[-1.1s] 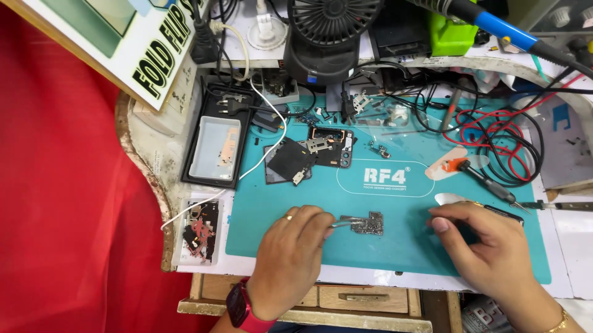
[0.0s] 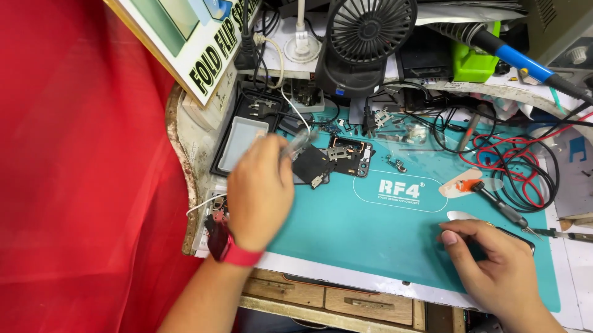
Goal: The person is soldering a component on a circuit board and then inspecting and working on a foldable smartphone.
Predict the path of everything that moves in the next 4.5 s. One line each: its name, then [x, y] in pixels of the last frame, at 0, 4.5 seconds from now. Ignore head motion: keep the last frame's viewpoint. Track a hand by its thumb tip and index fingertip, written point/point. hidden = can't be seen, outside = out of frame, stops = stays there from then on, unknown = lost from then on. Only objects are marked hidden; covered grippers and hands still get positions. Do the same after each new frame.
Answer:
perforated metal tweezers: [289, 150] [276, 209]
left hand: [285, 160]/[289, 155] [353, 259]/[354, 233]
right hand: [449, 234]/[444, 231] outside

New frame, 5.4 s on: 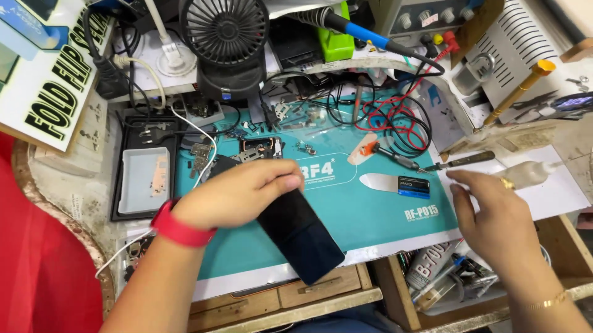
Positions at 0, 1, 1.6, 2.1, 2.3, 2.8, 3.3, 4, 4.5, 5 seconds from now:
black foldable smartphone: [296, 231] [328, 226] [328, 221] [322, 226] [322, 226] [325, 224] stops
dark-handled blade tool: [463, 161] [463, 161] [450, 166] [440, 170] [436, 171] [369, 240] [354, 276] [330, 272] [344, 265] [346, 233]
grey pointed probe with cable: [404, 161] [404, 158] [411, 137] stops
left hand: [297, 179]/[297, 195] [329, 191]/[334, 163] [318, 204]/[318, 180] [284, 213]/[290, 197] [283, 218]/[290, 206] [293, 225]/[302, 200] [273, 222]/[289, 188] [268, 222]/[288, 183] [265, 222]/[286, 179] [262, 211]/[276, 180]
right hand: [458, 193]/[451, 177] [427, 171]/[423, 148] [438, 149]/[439, 138] [451, 177]/[448, 171] [448, 174]/[447, 169] [378, 252]/[369, 235] [382, 292]/[346, 250] [374, 275]/[326, 237] [375, 277]/[339, 230] [347, 300]/[319, 262]

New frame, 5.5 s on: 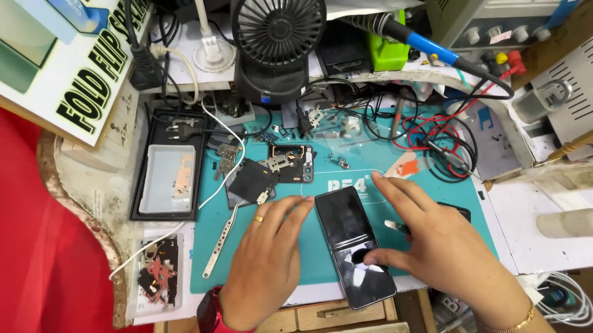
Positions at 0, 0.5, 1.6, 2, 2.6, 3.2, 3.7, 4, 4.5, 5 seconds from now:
black foldable smartphone: [354, 246] [354, 246] [354, 246] [354, 246] [359, 244] [360, 236] stops
dark-handled blade tool: [398, 227] [395, 233] [422, 234] [434, 235] hidden hidden hidden hidden hidden [381, 329]
left hand: [284, 233]/[310, 198] [283, 235]/[310, 196] [292, 222]/[308, 199] [285, 232]/[308, 201] [353, 267]/[332, 196] [345, 259]/[335, 208] [302, 236]/[327, 209] [299, 238]/[326, 212] [388, 325]/outside [359, 302]/[353, 321]
right hand: [365, 258]/[373, 173] [366, 269]/[362, 191] outside [396, 259]/[413, 185] [384, 302]/[398, 271] [397, 301]/[409, 262] [374, 308]/[352, 271] [380, 306]/[357, 270] outside outside/[374, 328]

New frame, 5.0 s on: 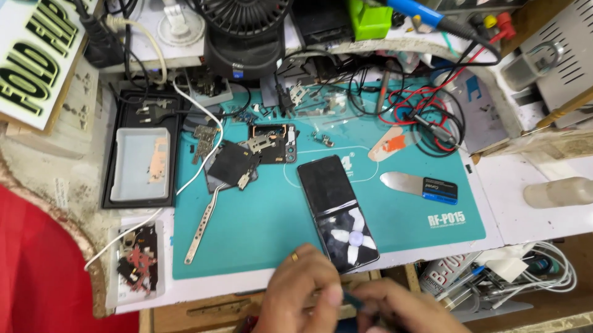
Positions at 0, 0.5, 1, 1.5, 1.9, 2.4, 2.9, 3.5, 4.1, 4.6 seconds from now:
dark-handled blade tool: [363, 306] [370, 297] [373, 265] [369, 211] [366, 215] [366, 214] [364, 215] [382, 254] [378, 247] [379, 249]
left hand: [336, 281]/[332, 300] [323, 252]/[323, 270] [353, 258]/[348, 266] [347, 279]/[347, 224] [346, 276]/[347, 221] [346, 275]/[348, 220] [359, 272]/[356, 219] stops
right hand: [361, 326]/[359, 306] [447, 314]/[417, 251] [378, 273]/[376, 273] [376, 219]/[379, 235] [373, 222]/[374, 238] [373, 222]/[375, 238] [371, 225]/[373, 237] [389, 264]/[398, 274] [384, 258]/[396, 269] [384, 260]/[396, 271]

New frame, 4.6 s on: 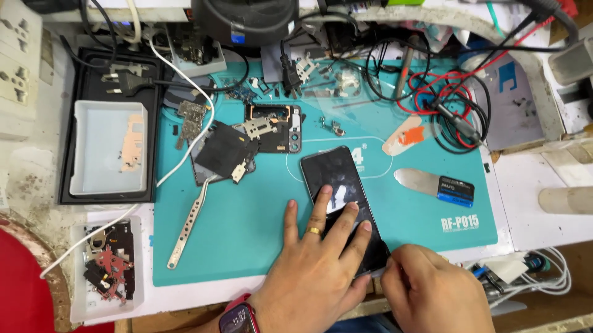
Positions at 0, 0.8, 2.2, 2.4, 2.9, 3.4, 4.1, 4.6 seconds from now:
dark-handled blade tool: [388, 253] [378, 225] [376, 220] [375, 220] [387, 247] [382, 235] [376, 224] hidden
right hand: [394, 265]/[406, 277] [385, 240]/[396, 254] [383, 237]/[398, 254] [381, 234]/[392, 249] [393, 261]/[408, 274] [389, 251]/[401, 266] [383, 235]/[401, 255] [386, 245]/[400, 259]

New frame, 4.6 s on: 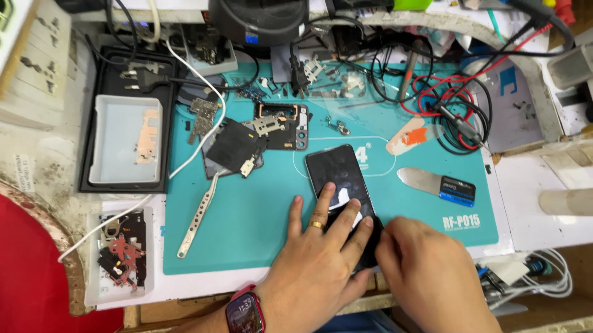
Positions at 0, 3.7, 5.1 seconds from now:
dark-handled blade tool: hidden [413, 260] [380, 213]
left hand: [373, 273]/[372, 221] [419, 302]/[435, 330] [353, 284]/[357, 216]
right hand: [389, 241]/[402, 255] [441, 264]/[423, 244] [389, 225]/[389, 242]

